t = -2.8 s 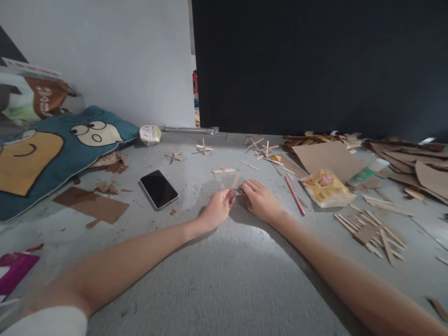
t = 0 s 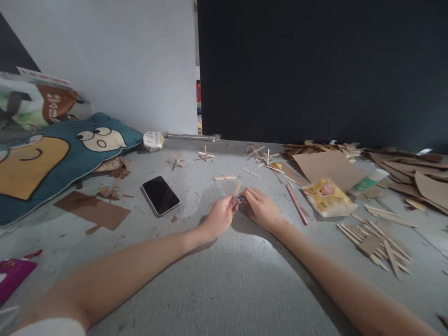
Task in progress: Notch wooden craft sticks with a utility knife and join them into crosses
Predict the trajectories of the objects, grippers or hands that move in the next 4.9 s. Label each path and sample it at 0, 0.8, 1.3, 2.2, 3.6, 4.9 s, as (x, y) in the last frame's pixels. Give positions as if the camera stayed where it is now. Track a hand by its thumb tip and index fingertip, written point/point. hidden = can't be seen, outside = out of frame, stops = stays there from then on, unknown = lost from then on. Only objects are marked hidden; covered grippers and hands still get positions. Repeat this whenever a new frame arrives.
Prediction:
left hand: (238, 195)/(234, 211) (238, 203)/(236, 213) (240, 196)/(232, 209) (237, 195)/(233, 208) (235, 210)/(235, 213) (239, 199)/(234, 210)

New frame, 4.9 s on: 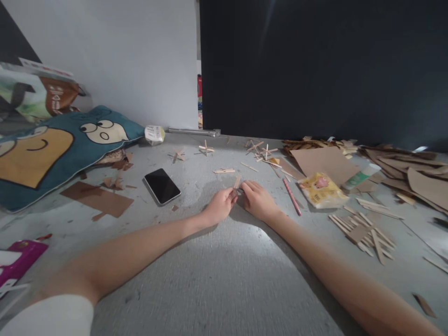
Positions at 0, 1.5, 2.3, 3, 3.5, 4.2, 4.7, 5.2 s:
yellow and black utility knife: (240, 190) (240, 190) (254, 186) (246, 190) (248, 190) (247, 190) (242, 189) (242, 188)
right hand: (249, 198)/(241, 197) (247, 196)/(239, 195) (242, 189)/(240, 191) (242, 190)/(237, 190) (241, 190)/(237, 190) (242, 192)/(240, 188) (246, 192)/(237, 189) (249, 192)/(236, 189)

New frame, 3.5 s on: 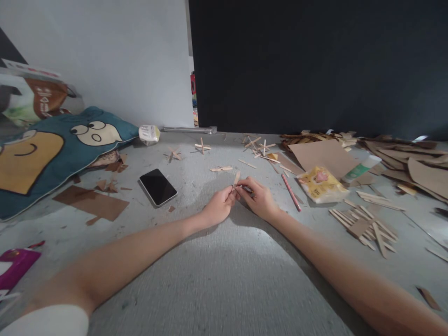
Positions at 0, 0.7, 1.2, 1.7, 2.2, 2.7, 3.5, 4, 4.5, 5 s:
wooden craft stick: (236, 180) (235, 181) (234, 179) (234, 179) (235, 179) (231, 178) (231, 214) (231, 211) stops
yellow and black utility knife: (246, 188) (245, 188) (240, 187) (239, 186) (239, 185) (246, 177) (247, 177) (259, 184) (254, 182) (278, 185)
left hand: (237, 191)/(237, 200) (237, 187)/(233, 200) (236, 184)/(234, 199) (238, 187)/(235, 200) (236, 184)/(232, 198) (232, 186)/(233, 187) (233, 196)/(231, 207) (232, 218)/(236, 205) (235, 225)/(235, 205) (231, 220)/(239, 198)
right hand: (239, 188)/(235, 188) (239, 191)/(237, 186) (244, 190)/(235, 188) (246, 190)/(234, 187) (246, 188)/(233, 186) (248, 181)/(241, 178) (247, 180)/(241, 177) (265, 169)/(259, 166) (251, 182)/(253, 174) (260, 172)/(246, 180)

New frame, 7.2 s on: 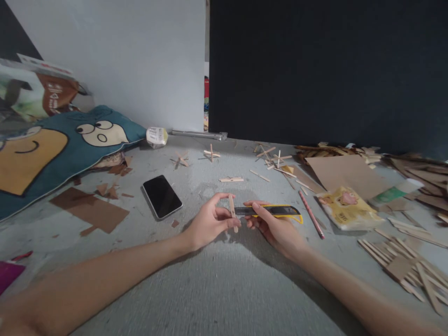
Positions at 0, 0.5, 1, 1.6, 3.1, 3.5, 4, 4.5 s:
wooden craft stick: (232, 209) (234, 208) (237, 216) (235, 221) stops
yellow and black utility knife: (273, 211) (280, 207) (285, 205) (276, 207) (273, 203) stops
left hand: (245, 220)/(235, 199) (244, 219)/(231, 219) (239, 228)/(233, 224) (235, 228)/(239, 226) (239, 235)/(238, 225) stops
right hand: (253, 203)/(245, 205) (262, 197)/(255, 200) (265, 195)/(268, 203) (258, 207)/(260, 205) (256, 203)/(254, 210) stops

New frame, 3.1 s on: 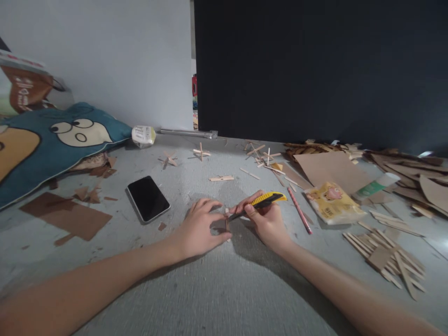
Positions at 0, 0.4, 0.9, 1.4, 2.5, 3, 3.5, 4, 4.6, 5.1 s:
yellow and black utility knife: (261, 203) (261, 202) (261, 202) (261, 203) (259, 204) (251, 202) (247, 195) (255, 190) (256, 193) (257, 195)
left hand: (229, 235)/(228, 225) (230, 236)/(229, 224) (230, 236)/(229, 225) (229, 236)/(228, 225) (229, 236)/(229, 226) (227, 233)/(227, 222) (233, 208)/(233, 211) (235, 210)/(232, 214) (234, 214)/(231, 217) (209, 204)/(214, 193)
right hand: (244, 203)/(242, 209) (243, 204)/(243, 210) (244, 203)/(243, 210) (244, 205)/(242, 211) (239, 209)/(243, 210) (229, 210)/(232, 212) (231, 203)/(234, 200) (232, 177)/(245, 201) (234, 182)/(248, 205) (243, 175)/(254, 199)

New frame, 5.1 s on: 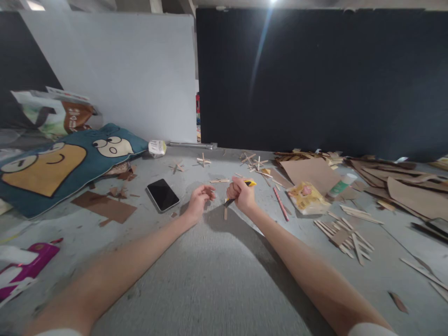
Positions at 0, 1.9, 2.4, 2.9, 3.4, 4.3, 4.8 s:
yellow and black utility knife: (243, 189) (243, 188) (243, 187) (241, 191) (246, 195) (250, 199) (250, 198)
right hand: (232, 174)/(242, 192) (228, 175)/(241, 192) (228, 175)/(241, 191) (228, 179)/(240, 193) (238, 182)/(250, 196) (254, 177)/(259, 194) (254, 177)/(257, 191)

